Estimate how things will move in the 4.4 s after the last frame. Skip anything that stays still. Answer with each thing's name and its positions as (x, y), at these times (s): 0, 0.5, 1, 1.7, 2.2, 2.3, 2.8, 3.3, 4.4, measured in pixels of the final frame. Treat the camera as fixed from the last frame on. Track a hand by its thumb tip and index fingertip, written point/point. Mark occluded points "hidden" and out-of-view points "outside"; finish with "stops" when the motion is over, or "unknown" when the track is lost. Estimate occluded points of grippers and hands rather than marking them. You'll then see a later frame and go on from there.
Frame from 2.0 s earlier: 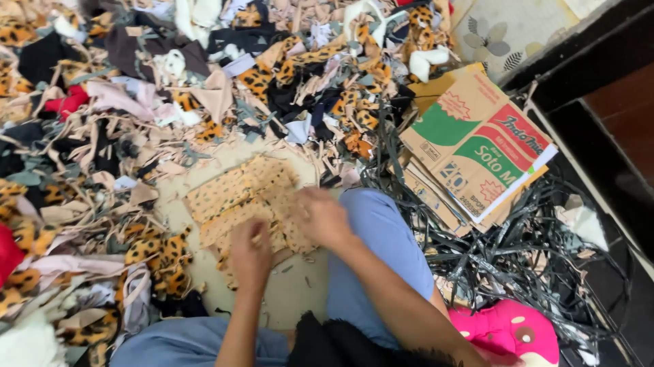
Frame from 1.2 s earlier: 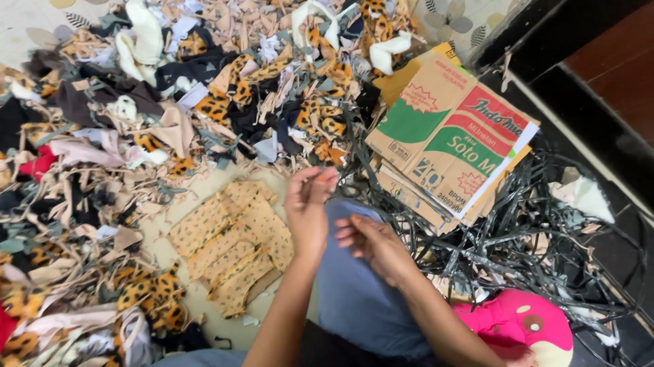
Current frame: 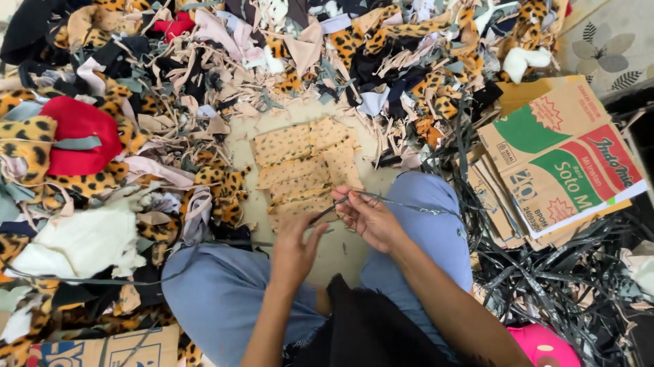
black plastic strap: (345, 199) (315, 205) (292, 181) (307, 217) (320, 182) (315, 174) (310, 122) (290, 108) (292, 124)
left hand: (326, 223)/(319, 211) (307, 210)/(309, 204) (182, 200)/(181, 198) (320, 221)/(325, 218) (273, 202)/(277, 198) (267, 191)/(270, 190) (254, 139)/(257, 142) (241, 130)/(243, 133) (247, 140)/(251, 143)
right hand: (349, 194)/(339, 189) (323, 205)/(325, 207) (406, 168)/(398, 164) (312, 216)/(297, 209) (377, 157)/(377, 162) (372, 156)/(369, 159) (385, 110)/(386, 103) (343, 108)/(343, 102) (348, 113)/(348, 116)

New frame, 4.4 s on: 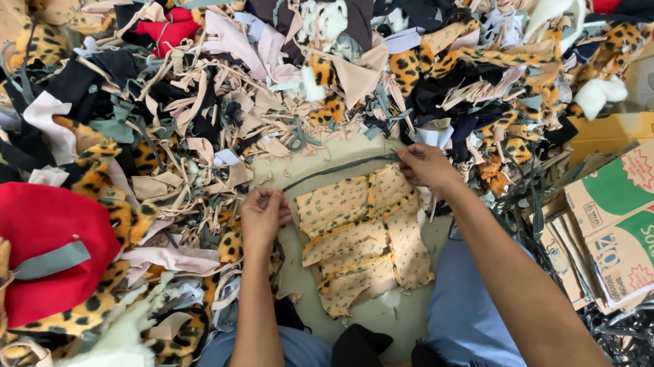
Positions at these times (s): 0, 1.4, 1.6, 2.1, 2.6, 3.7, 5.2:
black plastic strap: (332, 169) (415, 205) (416, 192) (426, 212) (312, 255) (310, 274) (307, 256)
spotted orange fabric stack on cardboard: (362, 238) (362, 238) (362, 238) (352, 218) (362, 225) (368, 223) (368, 223)
left hand: (278, 193)/(281, 194) (278, 185)/(279, 185) (276, 194)/(273, 188) (275, 202)/(267, 195) (295, 267)/(298, 257) (243, 284)/(244, 278) (290, 247)/(289, 247)
right hand: (401, 155)/(398, 156) (420, 202)/(413, 198) (427, 204)/(419, 191) (375, 287)/(375, 276) (371, 285)/(380, 284) (472, 171)/(467, 169) (432, 182)/(432, 181)

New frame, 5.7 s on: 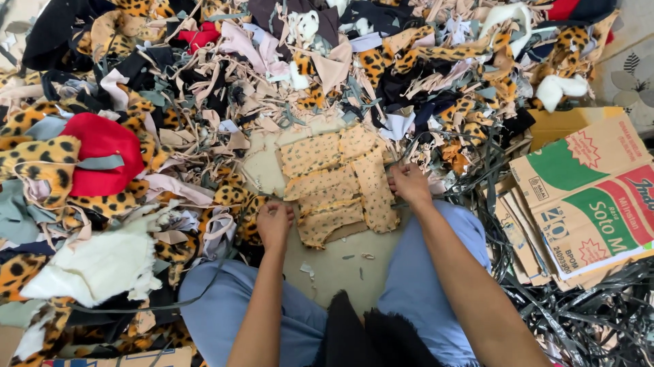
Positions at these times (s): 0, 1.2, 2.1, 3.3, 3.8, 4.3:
black plastic strap: (281, 200) (395, 216) stops
black plastic strap: hidden hidden (486, 172) (415, 247) (320, 251) (304, 268)
left hand: (283, 209)/(285, 207) (345, 196)/(344, 193) (492, 176)/(484, 170) (357, 281)/(358, 289) unknown
right hand: (392, 168)/(399, 172) (395, 182)/(397, 178) (465, 212)/(458, 217) (498, 192)/(497, 191) (503, 200)/(500, 198) (501, 210)/(490, 218)

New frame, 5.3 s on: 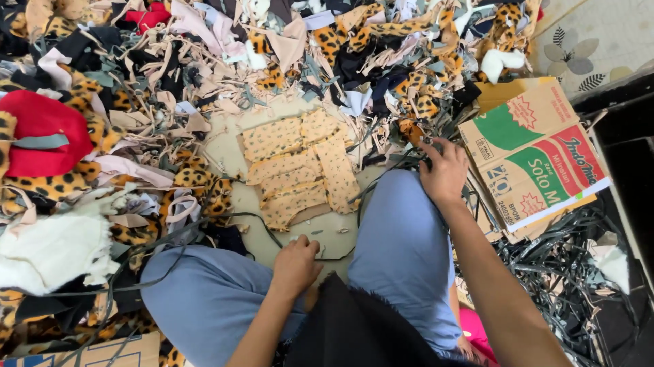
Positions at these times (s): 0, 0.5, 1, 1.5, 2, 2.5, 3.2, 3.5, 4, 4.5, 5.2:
black plastic strap: (360, 195) (360, 195) (360, 195) (360, 195) (360, 195) (360, 195) (361, 165) (362, 155) (350, 148) (356, 146) (356, 146)
black plastic strap: (281, 245) (311, 265) (150, 297) (189, 279) (241, 229) (266, 199) (250, 192) (254, 190) (242, 189) (269, 247) (299, 222)
left hand: (318, 265)/(315, 254) (284, 301)/(278, 304) (105, 343)/(138, 365) (177, 328)/(175, 326) (219, 243)/(219, 234) (268, 214)/(261, 219) (244, 208)/(253, 211) (247, 208)/(256, 211) (251, 206)/(247, 203) (224, 257)/(236, 248) (301, 223)/(301, 224)
right hand: (423, 162)/(422, 144) (408, 165)/(405, 162) (416, 167)/(414, 166) (377, 153)/(384, 148) (400, 158)/(387, 132) (390, 164)/(398, 158) (375, 161)/(377, 159) (356, 172)/(360, 168) (354, 166)/(354, 143) (316, 240)/(314, 248) (307, 227)/(307, 235)

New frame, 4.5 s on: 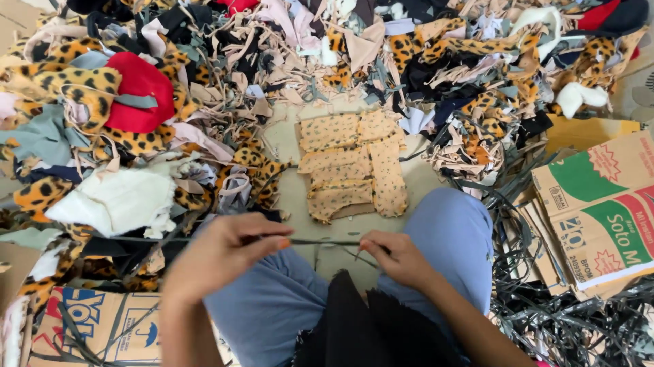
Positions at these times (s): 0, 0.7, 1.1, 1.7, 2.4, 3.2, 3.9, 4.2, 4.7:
black plastic strap: (322, 242) (348, 223) (328, 229) (330, 222) (310, 214) (295, 201) (279, 167) (273, 169) (285, 138)
left hand: (287, 243)/(296, 235) (351, 225)/(350, 225) (298, 180)/(298, 176) (321, 212)/(324, 210) (311, 215)/(314, 215) (284, 227)/(289, 221) (278, 174)/(279, 172) (254, 156)/(252, 153) (285, 149)/(285, 145)
right hand: (363, 244)/(358, 252) (354, 230)/(352, 237) (364, 282)/(366, 281) (339, 226)/(329, 238) (320, 231)/(315, 241) (281, 174)/(282, 174) (294, 158)/(293, 156) (297, 160)/(293, 155) (306, 127)/(304, 122)

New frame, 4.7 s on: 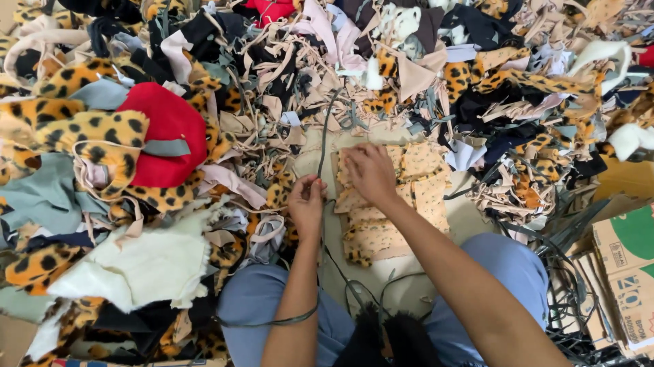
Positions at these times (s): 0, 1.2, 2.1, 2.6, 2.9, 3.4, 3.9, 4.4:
black plastic strap: (320, 171) (327, 172) (334, 227) (353, 130) (383, 135) (401, 132) (393, 130) (345, 269)
left hand: (317, 181)/(318, 176) (322, 186)/(323, 182) (332, 183)/(336, 177) (339, 183)/(340, 179) (333, 181)/(337, 177) stops
right hand: (347, 161)/(344, 154) (445, 195)/(447, 193) (346, 134)/(360, 158) (359, 143)/(365, 147) (382, 133)/(390, 131) (406, 105)/(419, 106) (359, 266)/(358, 269) (335, 290)/(337, 275)

